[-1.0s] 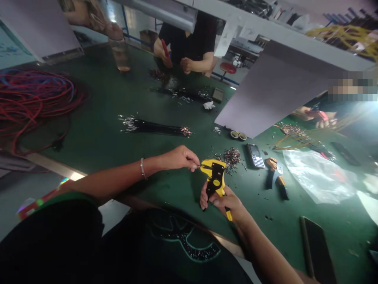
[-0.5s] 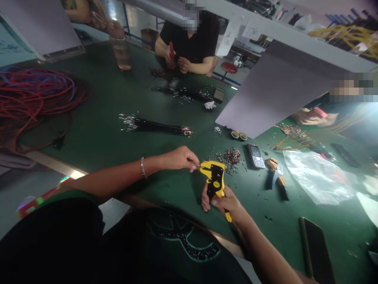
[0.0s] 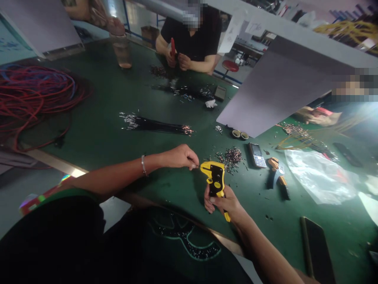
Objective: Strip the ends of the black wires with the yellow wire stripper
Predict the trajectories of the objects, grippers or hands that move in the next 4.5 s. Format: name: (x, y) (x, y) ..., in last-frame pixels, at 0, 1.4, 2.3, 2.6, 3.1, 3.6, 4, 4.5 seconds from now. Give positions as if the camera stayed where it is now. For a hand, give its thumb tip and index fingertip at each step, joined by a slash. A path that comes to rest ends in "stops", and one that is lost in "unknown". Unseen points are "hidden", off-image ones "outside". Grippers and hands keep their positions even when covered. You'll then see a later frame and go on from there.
yellow and black wire stripper: (217, 183) (216, 179) (226, 174) (221, 176) (215, 178) (215, 178) (214, 178) (224, 176)
short black wire: (198, 166) (197, 158) (207, 152) (203, 150) (198, 154) (198, 154) (197, 153) (197, 151)
left hand: (192, 167)/(197, 170) (192, 161)/(192, 166) (203, 154)/(203, 153) (205, 154)/(203, 156) (198, 157)/(199, 158) (196, 157)/(197, 157) (195, 157)/(196, 156) (193, 154)/(193, 152)
right hand: (210, 200)/(209, 196) (210, 198)/(210, 190) (221, 195)/(219, 186) (216, 197)/(214, 189) (212, 200)/(210, 191) (212, 200)/(209, 189) (213, 203)/(209, 189) (221, 197)/(219, 184)

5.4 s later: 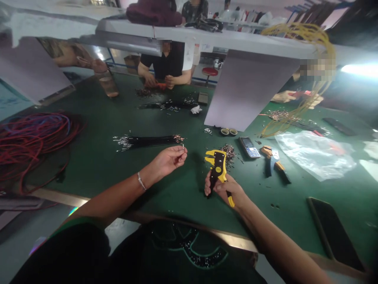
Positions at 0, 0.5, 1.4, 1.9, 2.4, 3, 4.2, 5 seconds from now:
yellow and black wire stripper: (218, 169) (222, 158) (216, 149) (220, 154) (212, 163) (213, 165) (205, 168) (206, 168)
short black wire: (184, 149) (196, 165) (194, 170) (188, 162) (198, 155) (204, 162) (194, 166) (197, 165)
left hand: (184, 154)/(185, 152) (191, 168)/(195, 166) (187, 174)/(196, 170) (193, 160)/(193, 162) (198, 155)/(198, 161) (202, 162)/(205, 169) (198, 172)/(201, 173) (197, 170)/(197, 174)
right hand: (218, 189)/(211, 176) (218, 180)/(212, 164) (216, 171)/(207, 156) (216, 176)/(209, 160) (206, 181)/(202, 166) (208, 178)/(205, 170) (208, 179)/(207, 167) (207, 178)/(206, 170)

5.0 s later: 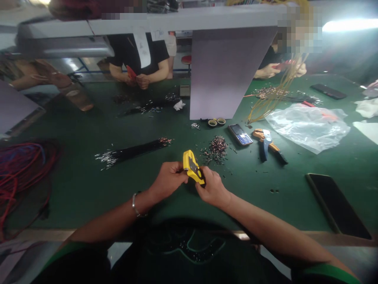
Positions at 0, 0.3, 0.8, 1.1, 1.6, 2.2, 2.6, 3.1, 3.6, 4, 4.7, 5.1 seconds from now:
yellow and black wire stripper: (194, 170) (194, 169) (195, 167) (198, 161) (201, 160) (204, 159) (200, 161) (200, 164) (198, 164) (205, 155) (203, 161) (192, 173)
short black wire: (183, 171) (182, 169) (185, 167) (185, 159) (194, 159) (195, 154) (188, 157) (189, 159) (187, 159) (183, 155) (186, 163) (185, 165)
left hand: (184, 176)/(184, 181) (185, 174)/(185, 181) (188, 173)/(188, 177) (183, 158)/(188, 159) (193, 161)/(193, 159) (195, 156)/(198, 152) (193, 156)/(193, 157) (189, 158)/(189, 160) (188, 160)/(188, 162) (185, 156)/(185, 156) (186, 160)/(187, 163) (185, 162)/(186, 164)
right hand: (198, 181)/(195, 173) (197, 179)/(195, 172) (197, 178)/(196, 173) (199, 173)/(198, 170) (199, 173)/(198, 168) (200, 172)/(200, 165) (198, 176)/(197, 169) (196, 177)/(196, 171) (196, 177)/(196, 171) (203, 170)/(203, 162) (199, 171)/(197, 166) (195, 180)/(196, 171)

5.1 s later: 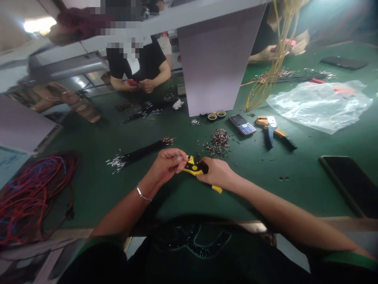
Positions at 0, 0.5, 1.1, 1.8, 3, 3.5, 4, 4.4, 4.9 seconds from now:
short black wire: (185, 160) (192, 164) (196, 169) (197, 168) (187, 156) (194, 161) (195, 162) (197, 165) (193, 168)
left hand: (184, 157)/(187, 160) (190, 162)/(191, 164) (195, 166)/(197, 169) (200, 168)/(199, 170) (190, 160)/(192, 160) (191, 163)/(195, 163) (193, 158)/(193, 162) (194, 167)/(195, 170) (193, 168)/(192, 171)
right hand: (200, 175)/(200, 166) (200, 167)/(197, 166) (201, 173)/(199, 174) (201, 169)/(202, 172) (221, 145)/(216, 138) (199, 163)/(200, 165) (205, 158)/(205, 162) (208, 155)/(207, 158) (199, 157)/(200, 160)

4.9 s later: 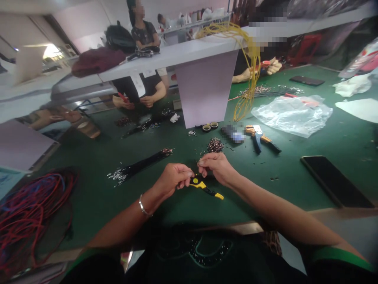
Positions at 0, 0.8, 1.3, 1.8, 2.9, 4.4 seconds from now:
yellow and black wire stripper: (197, 181) (200, 181) (211, 149) (210, 159) (207, 162) (202, 168)
short black wire: (194, 174) (178, 164) (186, 160) (191, 160) (196, 164) (191, 170)
left hand: (194, 174)/(193, 177) (177, 165)/(179, 165) (187, 159)/(187, 161) (191, 160)/(192, 161) (194, 166)/(199, 169) (193, 175)/(193, 178)
right hand: (199, 163)/(200, 166) (208, 185)/(200, 175) (219, 161)/(207, 153) (215, 174)/(206, 163) (210, 179)/(202, 169) (211, 178)/(207, 169)

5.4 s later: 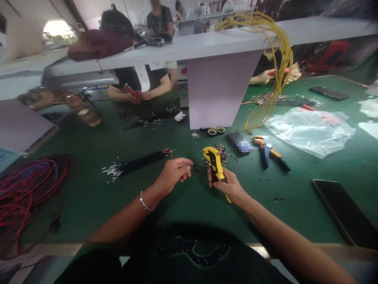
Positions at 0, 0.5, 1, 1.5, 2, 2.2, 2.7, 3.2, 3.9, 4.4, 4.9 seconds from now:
yellow and black wire stripper: (216, 168) (210, 175) (209, 178) (208, 179) (209, 180) (210, 180) (210, 180) (208, 180) (207, 179) (207, 179) (210, 178)
short black wire: (193, 165) (187, 163) (189, 166) (189, 167) (188, 168) (188, 168) (189, 169) (187, 169) (187, 168) (186, 169) (189, 168)
left hand: (191, 168)/(193, 166) (187, 165)/(188, 164) (188, 168)/(191, 168) (187, 170)/(191, 169) (188, 170)/(190, 172) (187, 170)/(190, 172) (187, 170)/(191, 172) (188, 170)/(191, 171) (187, 170)/(188, 173) stops
right hand: (213, 183)/(210, 174) (214, 198)/(202, 183) (213, 201)/(201, 186) (213, 202)/(199, 187) (211, 202)/(201, 188) (211, 202)/(202, 190) (210, 202)/(205, 193) (208, 201)/(207, 196) (207, 200)/(205, 193) (210, 201)/(204, 192) (213, 198)/(207, 189)

